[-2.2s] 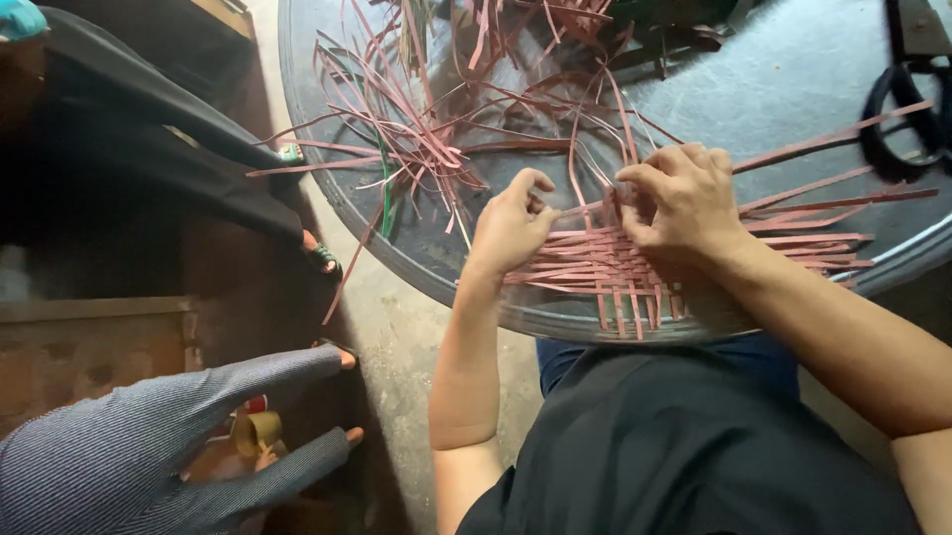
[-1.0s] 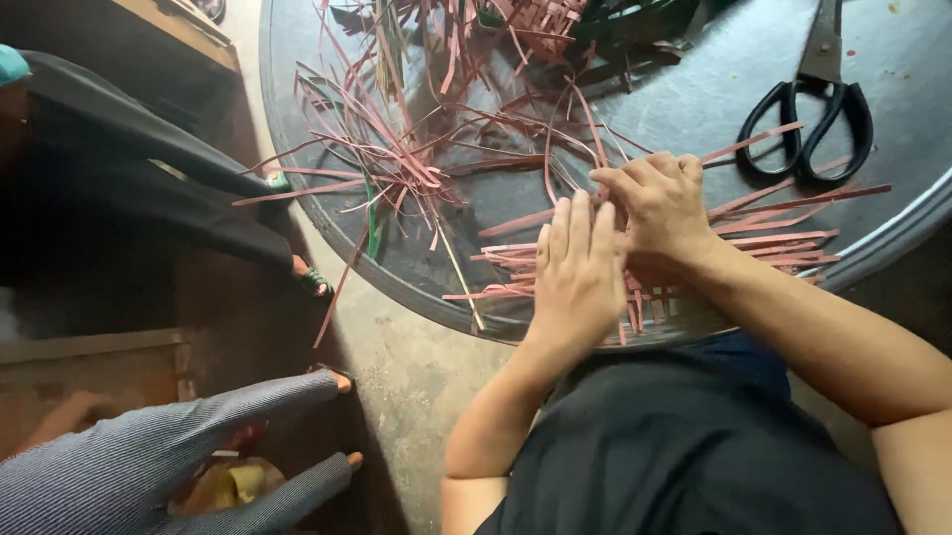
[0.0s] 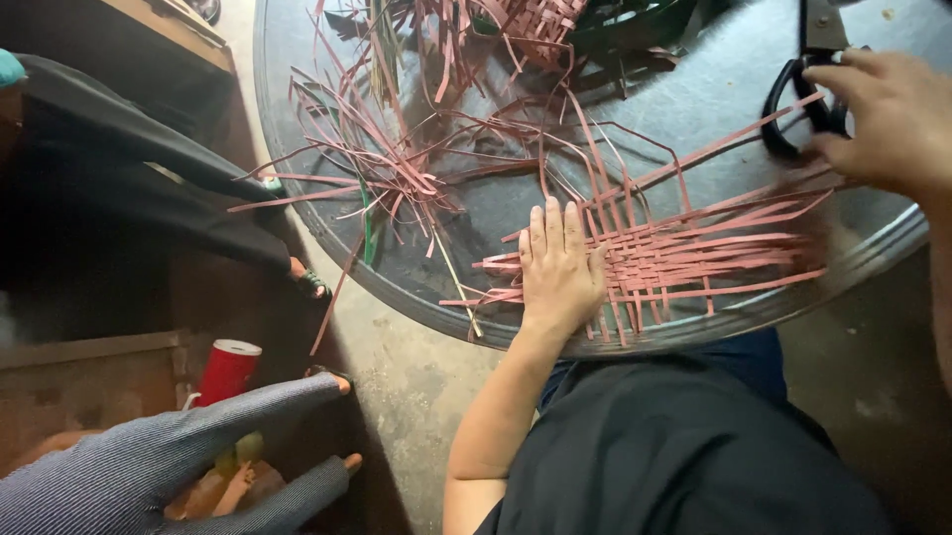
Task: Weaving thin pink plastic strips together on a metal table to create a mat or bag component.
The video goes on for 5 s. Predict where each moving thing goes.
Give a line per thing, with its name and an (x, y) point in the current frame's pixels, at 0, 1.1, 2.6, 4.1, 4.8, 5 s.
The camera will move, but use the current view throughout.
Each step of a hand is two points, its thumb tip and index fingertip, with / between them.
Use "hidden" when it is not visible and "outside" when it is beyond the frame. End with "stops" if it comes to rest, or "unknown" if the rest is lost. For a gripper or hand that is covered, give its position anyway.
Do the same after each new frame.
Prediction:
pink woven mat: (637, 259) (639, 258) (632, 259) (620, 250) stops
pink plastic strip: (657, 175) (657, 175) (656, 174) (653, 209) stops
left hand: (603, 248)/(570, 204) (641, 268)/(570, 205) (641, 271)/(568, 209) (632, 271)/(570, 226) (633, 273)/(572, 238) (633, 273)/(572, 242)
right hand: (805, 143)/(810, 68) (696, 289)/(684, 229) (632, 230)/(657, 168) (632, 238)/(629, 211) (630, 231)/(632, 220) (629, 233)/(631, 221)

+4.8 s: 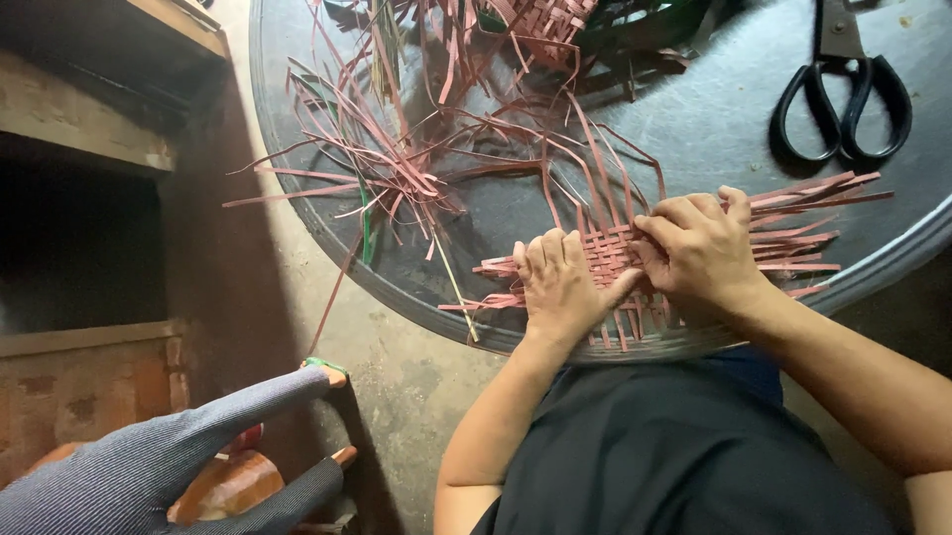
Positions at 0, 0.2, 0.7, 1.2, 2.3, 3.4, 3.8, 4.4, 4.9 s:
pink woven mat: (625, 256) (624, 256) (625, 257) (628, 256) (632, 264) (616, 262) (621, 262) (623, 263) (652, 256)
left hand: (639, 279)/(576, 240) (638, 279)/(576, 245) (639, 279)/(578, 249) (638, 277)/(577, 251) (661, 308)/(624, 250) (588, 297)/(561, 237) (602, 285)/(587, 237) (619, 278)/(609, 227) (641, 286)/(629, 229)
right hand: (637, 235)/(639, 224) (636, 237)/(638, 226) (635, 239)/(640, 228) (645, 236)/(644, 211) (650, 245)/(634, 228) (636, 250)/(631, 227) (636, 250)/(633, 228) (639, 250)/(628, 229) (673, 227)/(661, 205)

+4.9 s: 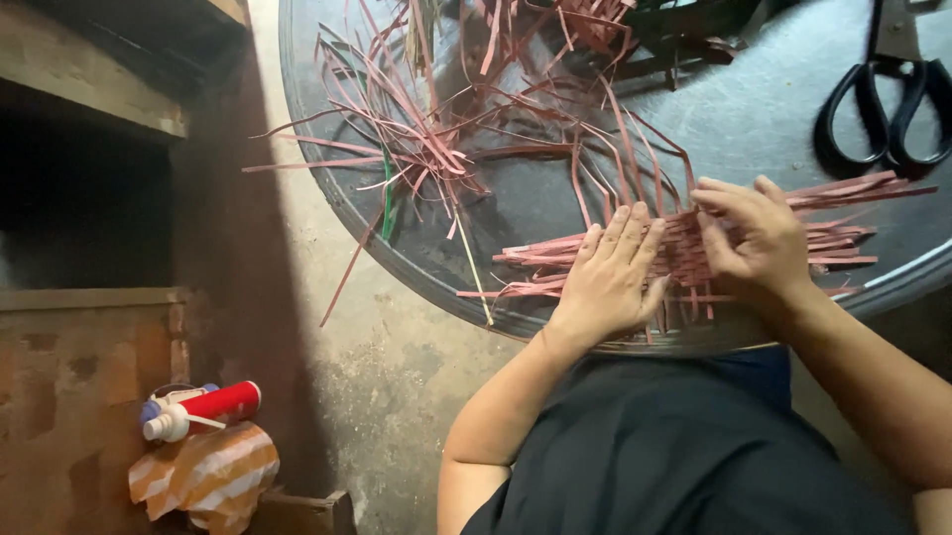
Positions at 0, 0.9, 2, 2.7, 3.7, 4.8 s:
left hand: (667, 279)/(660, 221) (687, 309)/(674, 228) (646, 304)/(670, 255) (650, 297)/(661, 279) (645, 293)/(655, 258) (658, 291)/(662, 242)
right hand: (707, 220)/(697, 197) (687, 331)/(711, 213) (713, 302)/(695, 276) (706, 296)/(705, 283) (673, 313)/(675, 249) (661, 332)/(673, 241)

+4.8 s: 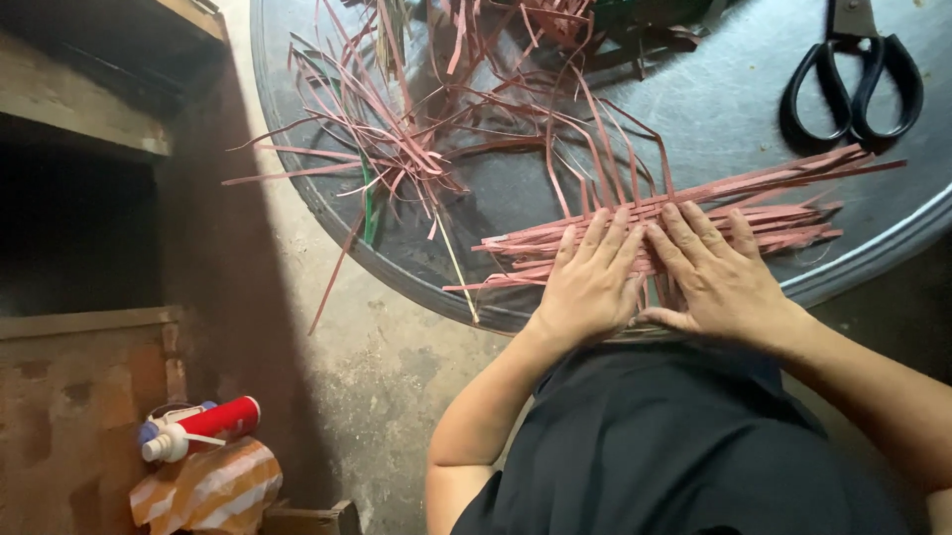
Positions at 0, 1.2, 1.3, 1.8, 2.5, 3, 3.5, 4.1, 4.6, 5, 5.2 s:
pink woven mat: (644, 239) (658, 228) (656, 228) (644, 231) (618, 241) (638, 238) stops
pink plastic strip: hidden hidden hidden hidden (428, 153) (495, 86) (632, 217) (576, 253) (583, 242) (713, 221) (705, 227)
left hand: (639, 275)/(640, 226) (643, 268)/(639, 216) (644, 267)/(639, 216) (646, 267)/(637, 212) (635, 272)/(630, 220) (644, 263)/(636, 216) (637, 266)/(638, 240) (578, 249)/(590, 241) (482, 236)/(488, 231) (536, 238)/(529, 235) (578, 243)/(573, 242)
right hand: (645, 316)/(651, 225) (644, 277)/(659, 193) (645, 276)/(660, 194) (593, 223)/(587, 181) (454, 164)/(455, 167) (599, 126)/(604, 117) (717, 279)/(710, 271) (667, 328)/(669, 318) (763, 278)/(763, 267) (889, 277)/(887, 254) (926, 286)/(914, 207)

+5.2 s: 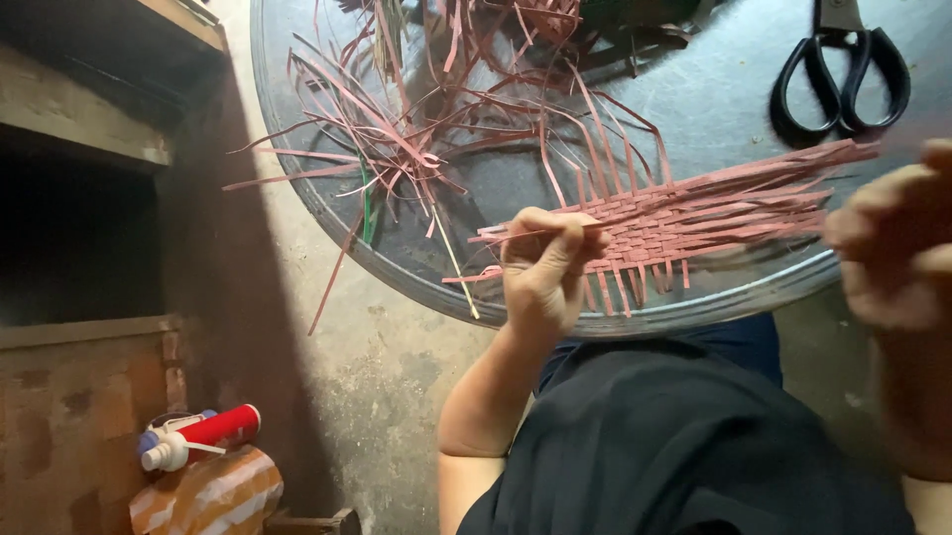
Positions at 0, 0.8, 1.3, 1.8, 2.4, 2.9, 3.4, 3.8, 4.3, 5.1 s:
pink plastic strip: (699, 213) (731, 216) (717, 231) (771, 185) (829, 135) (790, 116) (777, 110) (798, 100) (813, 132) (802, 126)
left hand: (575, 232)/(571, 232) (609, 259)/(603, 255) (636, 265)/(633, 258) (631, 199)/(627, 185) (639, 194)/(635, 173) (638, 197)/(630, 150) (643, 197)/(623, 151) (645, 196)/(624, 150) (638, 202)/(626, 149) (637, 190)/(623, 158)
right hand: (918, 268)/(903, 191) (948, 213)/(903, 168) outside/(942, 200) unknown

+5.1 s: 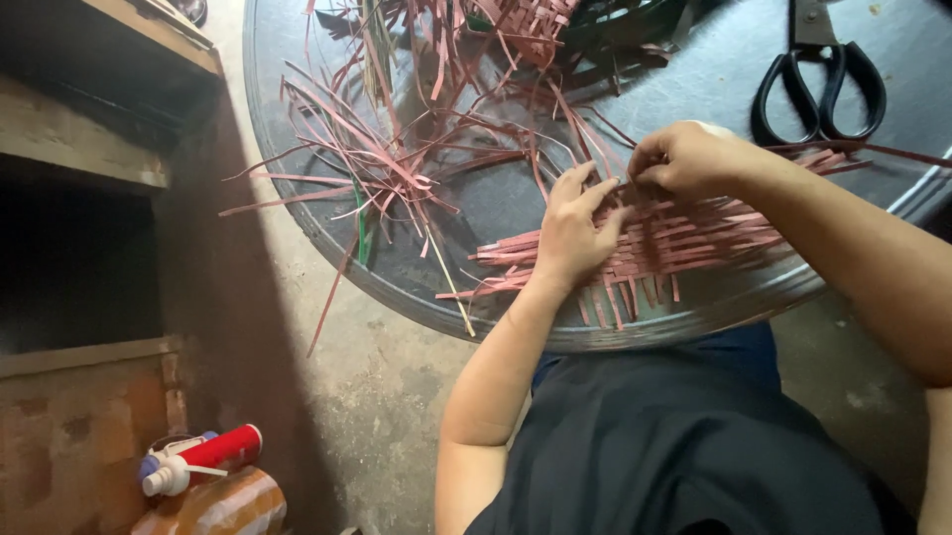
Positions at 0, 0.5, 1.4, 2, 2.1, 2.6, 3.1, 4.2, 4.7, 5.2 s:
pink plastic strip: (788, 147) (778, 133) (768, 145) (758, 148) (756, 148) (721, 124) (722, 123) (725, 122) (735, 127) (738, 124)
left hand: (629, 211)/(614, 180) (588, 208)/(604, 180) (596, 207)/(601, 178) (597, 202)/(599, 180) (595, 195)/(593, 183) (589, 185)/(598, 174) (582, 201)/(600, 203) (579, 204)/(596, 207) (589, 194)/(592, 187) (601, 204)/(594, 201)
right hand: (644, 179)/(631, 181) (673, 166)/(657, 173) (636, 245)/(633, 245) (614, 195)/(611, 189) (613, 193)/(610, 187) (618, 193)/(623, 187) (617, 195)/(623, 194) (623, 192)/(624, 193) stops

